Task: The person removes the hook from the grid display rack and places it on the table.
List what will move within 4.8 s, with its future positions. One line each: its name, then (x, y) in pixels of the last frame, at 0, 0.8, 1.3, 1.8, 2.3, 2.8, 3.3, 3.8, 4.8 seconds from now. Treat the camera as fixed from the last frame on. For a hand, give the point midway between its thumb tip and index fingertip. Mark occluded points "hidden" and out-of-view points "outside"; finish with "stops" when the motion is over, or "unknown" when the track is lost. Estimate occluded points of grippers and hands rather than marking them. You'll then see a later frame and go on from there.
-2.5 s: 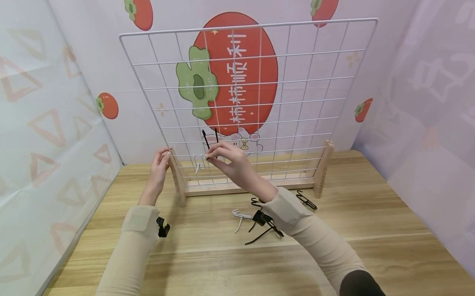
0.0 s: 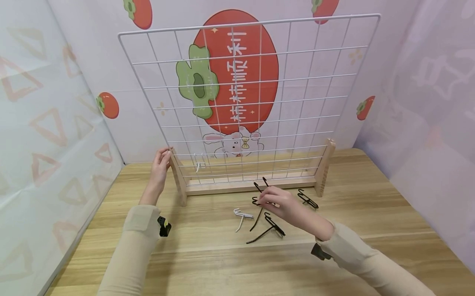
black wire hook: (262, 190) (276, 212) (287, 216) (292, 223) (294, 225) stops
right hand: (261, 208) (274, 228) (282, 236) (287, 242) (287, 245) (286, 248) (286, 250) stops

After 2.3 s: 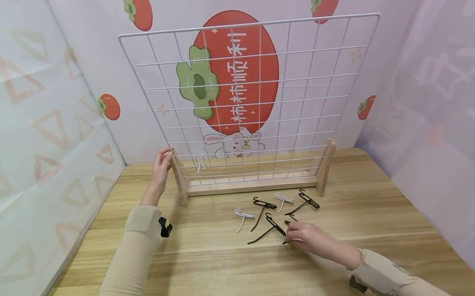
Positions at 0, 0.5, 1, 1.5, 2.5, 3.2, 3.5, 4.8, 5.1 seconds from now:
black wire hook: (293, 224) (293, 225) (295, 225) (296, 226) (296, 227) (292, 238) stops
right hand: (288, 245) (287, 248) (287, 251) (289, 253) (291, 252) (284, 240) (278, 229) (241, 198) (231, 193)

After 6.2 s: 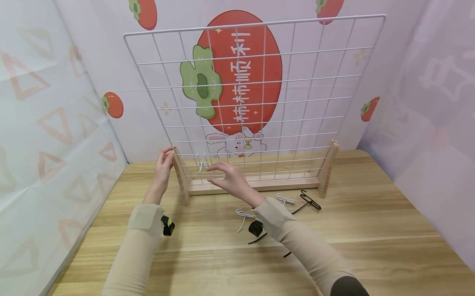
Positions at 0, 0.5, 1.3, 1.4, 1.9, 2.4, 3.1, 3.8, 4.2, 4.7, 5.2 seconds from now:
white wire hook: (202, 162) (202, 162) (201, 162) (201, 162) (200, 161) (202, 159) (203, 158) (206, 163) (210, 167) (214, 175) (216, 182)
right hand: (207, 176) (201, 174) (198, 172) (198, 172) (196, 169) (198, 166) (199, 166) (203, 170) (208, 175) (212, 185) (214, 192)

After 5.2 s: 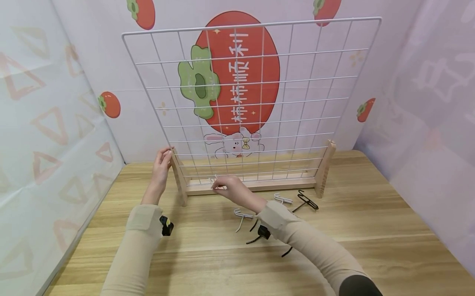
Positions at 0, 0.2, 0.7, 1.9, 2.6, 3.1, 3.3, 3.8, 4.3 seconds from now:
white wire hook: (215, 183) (215, 186) (217, 195) (216, 205) (216, 208) (216, 211) (216, 213) stops
right hand: (212, 192) (214, 195) (216, 203) (215, 213) (215, 218) (215, 219) (215, 220) (220, 214) (233, 206)

